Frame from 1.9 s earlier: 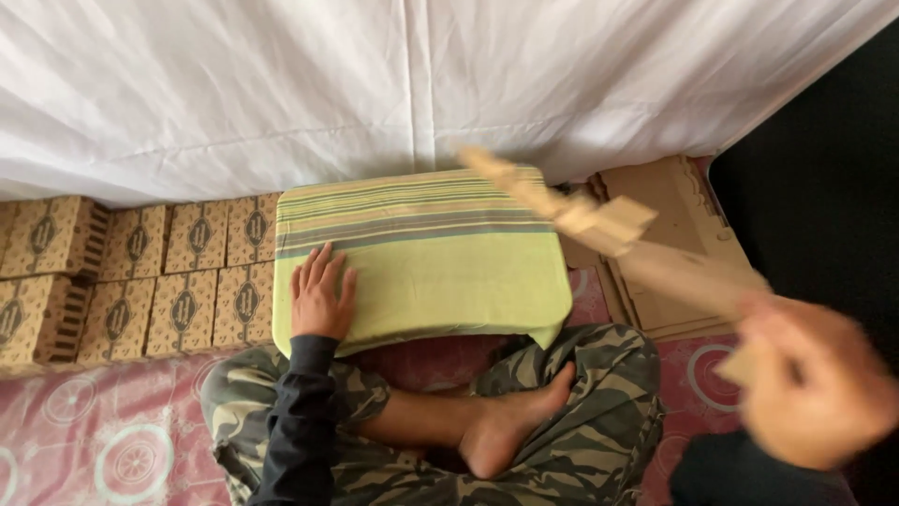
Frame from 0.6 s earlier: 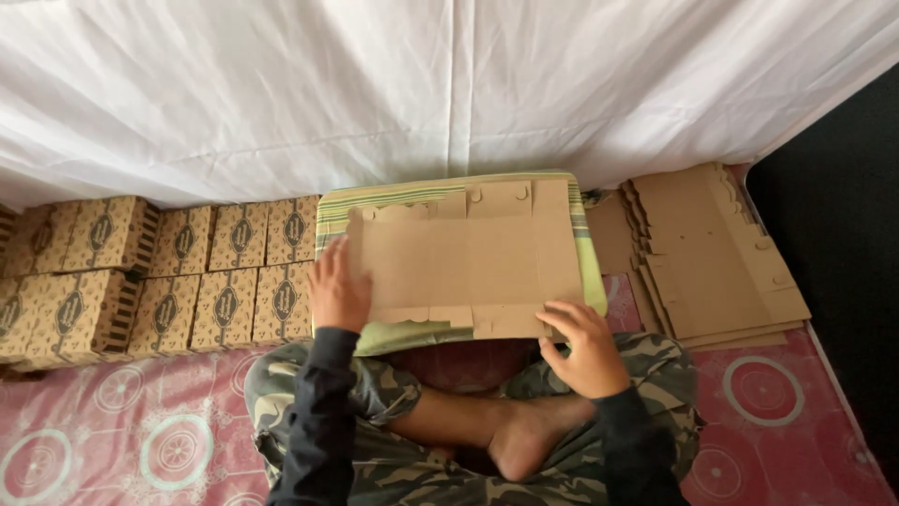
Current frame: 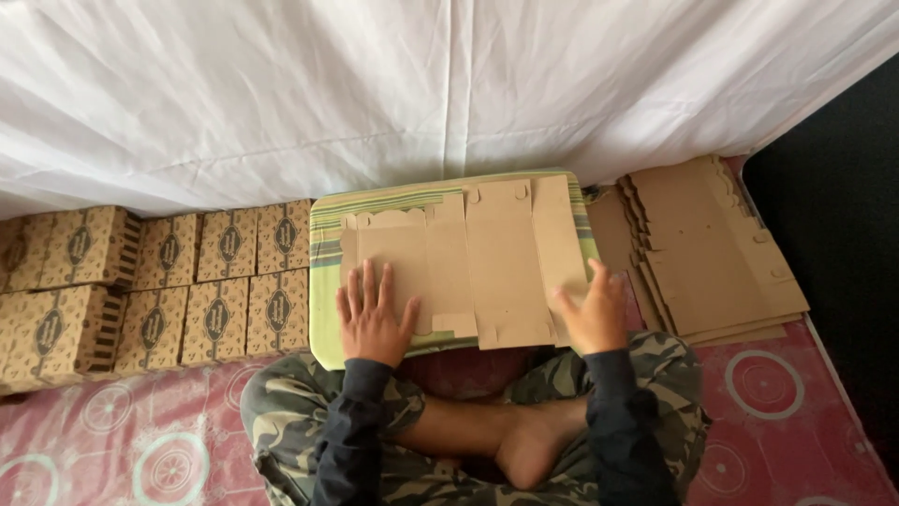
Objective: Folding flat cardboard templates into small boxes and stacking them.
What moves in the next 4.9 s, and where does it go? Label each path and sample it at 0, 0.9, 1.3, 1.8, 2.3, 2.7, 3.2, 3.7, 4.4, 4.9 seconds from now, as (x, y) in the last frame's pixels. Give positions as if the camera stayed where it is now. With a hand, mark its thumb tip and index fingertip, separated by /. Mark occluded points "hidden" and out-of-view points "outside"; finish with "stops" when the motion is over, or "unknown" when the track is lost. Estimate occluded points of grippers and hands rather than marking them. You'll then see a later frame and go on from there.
brown cardboard box template with striped print: (464, 264) (448, 268) (448, 266) (451, 264) (445, 263) (410, 268) (413, 270) (425, 273) (417, 277) (445, 282)
left hand: (417, 300)/(388, 266) (414, 299)/(383, 266) (416, 297)/(383, 263) (419, 295)/(380, 264) (397, 301)/(373, 280) (380, 295)/(367, 281) (396, 312)/(372, 273) (408, 320)/(377, 280) (403, 314)/(363, 268) (477, 342)/(477, 278)
right hand: (556, 293)/(591, 261) (492, 239)/(516, 207) (485, 216)/(511, 181) (508, 350)/(539, 311) (577, 283)/(588, 272) (457, 320)/(441, 296) (416, 359)/(417, 316) (428, 235)/(445, 201) (457, 373)/(466, 320) (564, 360)/(565, 327)

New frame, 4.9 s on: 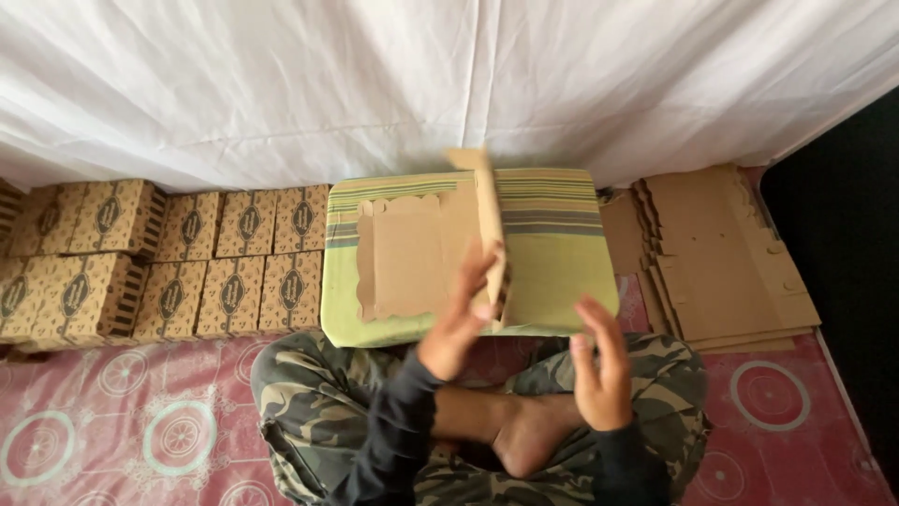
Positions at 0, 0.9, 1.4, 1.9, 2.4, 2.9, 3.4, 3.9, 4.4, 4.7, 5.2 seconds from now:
brown cardboard box template with striped print: (461, 250) (481, 246) (482, 245) (483, 244) (483, 246) (504, 242) stops
left hand: (489, 308)/(492, 251) (406, 294)/(382, 272) (437, 222)/(387, 194) (439, 297)/(385, 264) (412, 307)/(377, 278) (495, 301)/(472, 251) (494, 261)/(453, 227) (489, 234)/(450, 203) (495, 336)/(457, 289) (492, 339)/(457, 306) (502, 318)/(462, 254)
right hand: (572, 339)/(575, 307) (543, 263)/(554, 239) (545, 262)/(557, 238) (545, 261)/(557, 238) (545, 261)/(558, 238) (564, 251)/(562, 245) (545, 259)/(556, 244) stops

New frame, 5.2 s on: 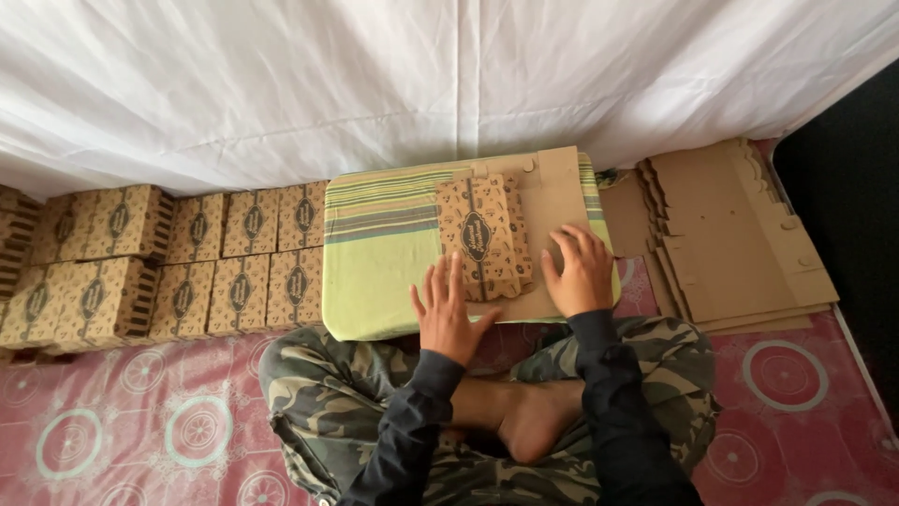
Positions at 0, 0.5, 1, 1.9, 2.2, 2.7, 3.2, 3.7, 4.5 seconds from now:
brown cardboard box template with striped print: (503, 238) (498, 236) (468, 239) (470, 238) (470, 238) (470, 238) (475, 237) (477, 235) (474, 224)
left hand: (502, 313)/(457, 251) (451, 295)/(420, 272) (385, 313)/(381, 296) (387, 292)/(378, 294) (399, 287)/(393, 292) (434, 286)/(412, 290) (459, 288)/(417, 290) (492, 283)/(427, 285) (465, 273)/(427, 278)
right hand: (544, 254)/(551, 237) (545, 252)/(554, 238) (541, 255)/(549, 237) (542, 252)/(549, 237) (543, 253)/(550, 236) (543, 254)/(551, 236) (545, 253)/(553, 237) (544, 253)/(553, 237) (510, 269)/(552, 225)

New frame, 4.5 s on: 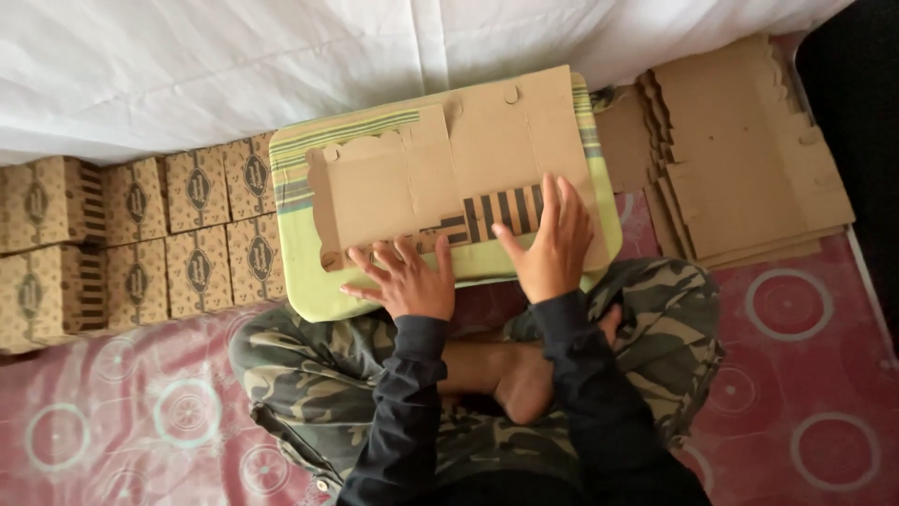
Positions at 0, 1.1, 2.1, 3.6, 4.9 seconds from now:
brown cardboard box template with striped print: (449, 177) (459, 178) (454, 168) (391, 290) (465, 205)
left hand: (442, 236)/(399, 242) (447, 240)/(403, 246) (449, 241)/(402, 244) (447, 332)/(423, 308) (354, 282)/(310, 264)
right hand: (495, 228)/(545, 176) (585, 285)/(625, 209) (571, 212)/(646, 159) (400, 433)/(398, 418) (518, 272)/(512, 271)

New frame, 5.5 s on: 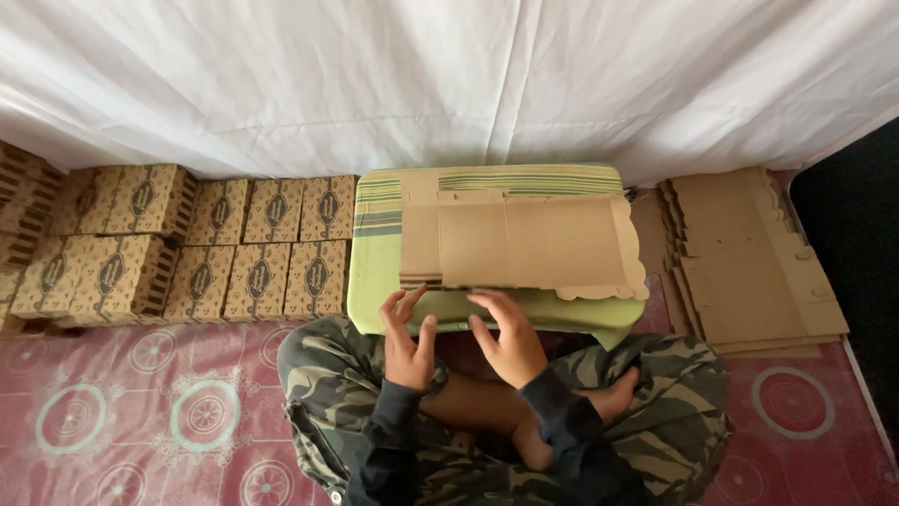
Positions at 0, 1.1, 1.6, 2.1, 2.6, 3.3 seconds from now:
left hand: (433, 319)/(406, 293) (434, 312)/(431, 286) (419, 311)/(414, 284) (461, 313)/(452, 284) (514, 314)/(513, 279) (519, 312)/(527, 283)
right hand: (472, 315)/(467, 295) (484, 308)/(491, 288) (507, 306)/(516, 287) (509, 302)/(515, 286) (536, 284)/(527, 236) (544, 283)/(561, 237)

